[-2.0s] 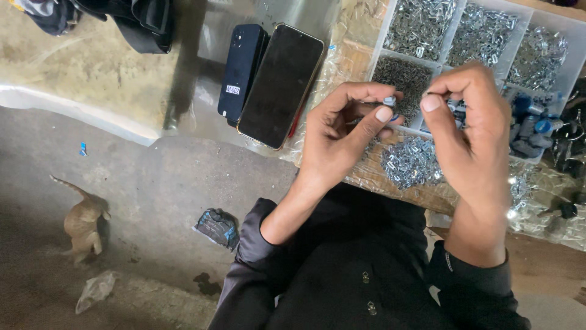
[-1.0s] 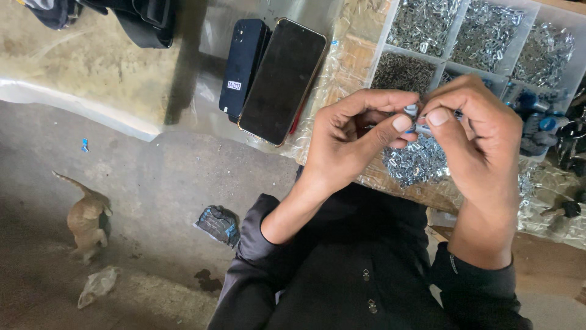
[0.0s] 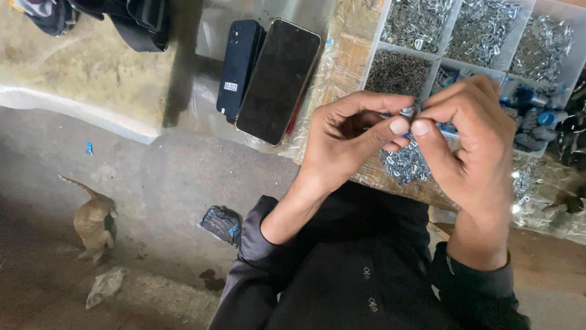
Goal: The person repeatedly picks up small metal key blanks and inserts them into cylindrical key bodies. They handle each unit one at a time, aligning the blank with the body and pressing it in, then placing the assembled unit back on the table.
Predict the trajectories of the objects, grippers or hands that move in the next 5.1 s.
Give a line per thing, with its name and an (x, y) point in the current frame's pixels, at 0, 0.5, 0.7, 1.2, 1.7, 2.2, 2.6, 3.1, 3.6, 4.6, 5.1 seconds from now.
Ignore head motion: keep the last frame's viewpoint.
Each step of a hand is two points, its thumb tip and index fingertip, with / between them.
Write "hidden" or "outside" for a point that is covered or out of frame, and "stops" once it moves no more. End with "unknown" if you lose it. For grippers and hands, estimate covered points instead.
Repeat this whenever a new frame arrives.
grey lock cylinder with blue end: (407, 119) (405, 121) (404, 121) (407, 125) (383, 116) (380, 106) (392, 110) (399, 113) (401, 111) (411, 230) (419, 240)
left hand: (398, 127)/(403, 108) (395, 128)/(401, 109) (395, 127)/(401, 109) (397, 134)/(403, 118) (369, 116)/(376, 100) (356, 101)/(372, 91) (385, 118)/(388, 98) (390, 120)/(395, 100) (384, 110)/(393, 89) (403, 222)/(409, 214) (415, 241)/(421, 226)
right hand: (411, 119)/(426, 122) (417, 117)/(426, 122) (414, 119)/(425, 119) (413, 123)/(427, 124) (405, 95)/(417, 90) (433, 91)/(439, 98) (408, 106)/(415, 111) (424, 105)/(428, 104) (571, 140)/(527, 199) (518, 228)/(532, 222) (457, 219)/(459, 222)

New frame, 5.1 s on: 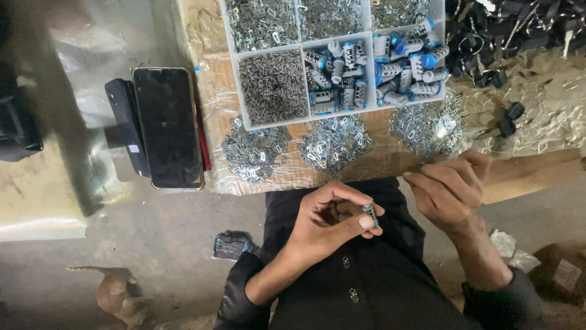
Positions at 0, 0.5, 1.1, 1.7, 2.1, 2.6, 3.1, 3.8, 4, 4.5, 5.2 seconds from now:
grey lock cylinder with blue end: (370, 216) (372, 209) (334, 208) (343, 203) (342, 202) (352, 204) (354, 208) (320, 208) (323, 206) (330, 206) (334, 216)
left hand: (366, 219)/(367, 202) (365, 216)/(368, 196) (336, 216)/(336, 199) (339, 209)/(341, 190) (339, 205)/(341, 190) (352, 213)/(352, 199) (355, 217)/(354, 203) (323, 220)/(323, 199) (323, 214)/(325, 196) (327, 212)/(330, 195) (332, 224)/(336, 208)
right hand: (410, 173)/(410, 177) (373, 214)/(389, 222) (356, 190)/(357, 174) (359, 187)/(360, 187) (347, 204)/(353, 200) (363, 214)/(364, 206) (363, 216)/(366, 207) (351, 187)/(347, 184) (350, 196)/(349, 197) (334, 212)/(348, 212) (348, 215)/(351, 193)

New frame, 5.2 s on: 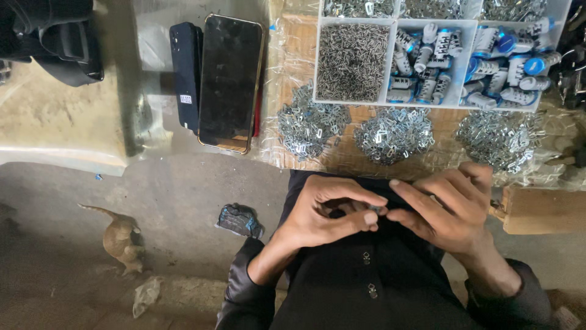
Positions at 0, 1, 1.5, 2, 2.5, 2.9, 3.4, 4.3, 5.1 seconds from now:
grey lock cylinder with blue end: (376, 211) (372, 198) (336, 205) (318, 182) (335, 185) (319, 185) (316, 182) (379, 215) (386, 216)
left hand: (373, 219)/(380, 204) (367, 205)/(374, 188) (335, 207)/(338, 195) (316, 184)/(318, 169) (330, 187)/(334, 172) (317, 186)/(319, 174) (313, 182)/(314, 167) (374, 217)/(378, 205) (390, 225)/(377, 212)
right hand: (386, 213)/(395, 192) (373, 201)/(382, 200) (350, 198)/(360, 175) (341, 179)/(340, 169) (334, 185)/(336, 183) (331, 183)/(331, 168) (342, 181)/(343, 174) (390, 229)/(403, 217) outside

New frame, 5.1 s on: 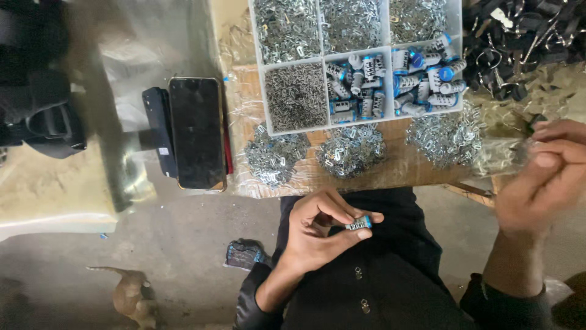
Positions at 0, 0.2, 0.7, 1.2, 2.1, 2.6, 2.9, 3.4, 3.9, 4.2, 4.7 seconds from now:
grey lock cylinder with blue end: (359, 224) (348, 221) (356, 214) (381, 239) (395, 224) (391, 227) (393, 228) (390, 249) (394, 267) (395, 263) (387, 244)
black-headed keys on a ring: (537, 126) (537, 126) (538, 138) (445, 213) (406, 212) (410, 223) hidden hidden hidden hidden (409, 252)
left hand: (364, 232)/(350, 222) (355, 227)/(350, 213) (365, 224)/(358, 209) (391, 245)/(380, 230) (383, 230)/(391, 219) (392, 242)/(388, 234) (395, 248)/(393, 238) (389, 271)/(388, 264) (401, 284)/(394, 281) (404, 280)/(398, 274) (380, 260)/(380, 253)
right hand: (545, 149)/(536, 147) (549, 153)/(540, 146) (544, 154)/(543, 142) (465, 206)/(443, 197) (395, 219)/(393, 194) (399, 222)/(392, 214) (404, 218)/(394, 213) (401, 240)/(391, 230) (398, 252)/(397, 249) (400, 245)/(399, 245) (415, 258)/(399, 251)

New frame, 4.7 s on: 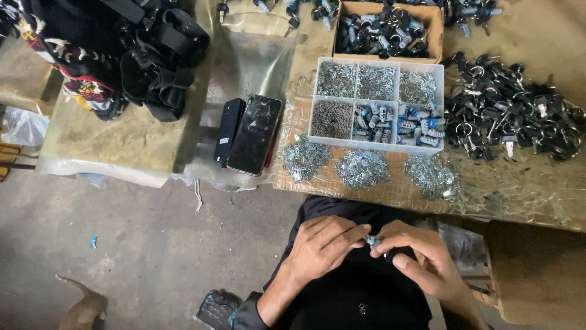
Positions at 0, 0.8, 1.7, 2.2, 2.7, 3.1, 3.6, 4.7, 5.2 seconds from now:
grey lock cylinder with blue end: hidden hidden (340, 114) (293, 119) (320, 119) (326, 122) (329, 125) (331, 129) (328, 131)
left hand: (363, 246)/(364, 228) (348, 176)/(347, 166) (346, 115)/(338, 112) (287, 119)/(288, 110) (314, 122)/(314, 110) (322, 124)/(323, 111) (326, 127)/(327, 114) (324, 132)/(326, 119) (323, 133)/(322, 122)
right hand: (393, 258)/(380, 248) (494, 107)/(502, 113) (377, 160)/(380, 149) (331, 112)/(340, 107) (329, 105)/(335, 103) (330, 114)/(334, 114) (335, 121)/(339, 120) (339, 121)/(342, 121) (330, 127)/(338, 124)

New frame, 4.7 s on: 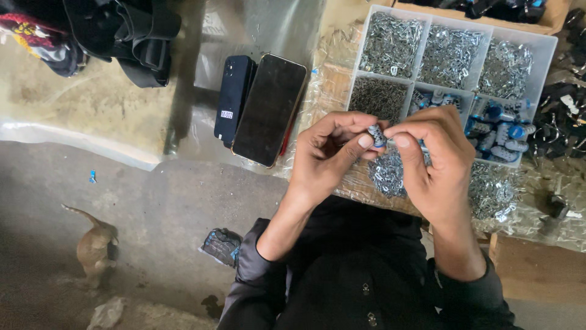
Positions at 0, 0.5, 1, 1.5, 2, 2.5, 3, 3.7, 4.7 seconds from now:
grey lock cylinder with blue end: (376, 136) (370, 136) (346, 120) (369, 120) (375, 125) (376, 134) (384, 141) (376, 169) (398, 233)
left hand: (366, 139)/(370, 120) (363, 139)/(364, 121) (341, 123)/(339, 105) (363, 125)/(363, 105) (371, 131)/(370, 111) (369, 140)/(370, 121) (377, 147)/(380, 127) (362, 165)/(367, 150) (392, 234)/(394, 218)
right hand: (391, 130)/(396, 131) (376, 133)/(388, 132) (381, 98)/(396, 108) (384, 110)/(386, 113) (382, 116)/(392, 124) (376, 130)/(394, 134) (394, 131)/(404, 136) (545, 170)/(561, 167) (445, 229)/(463, 212)

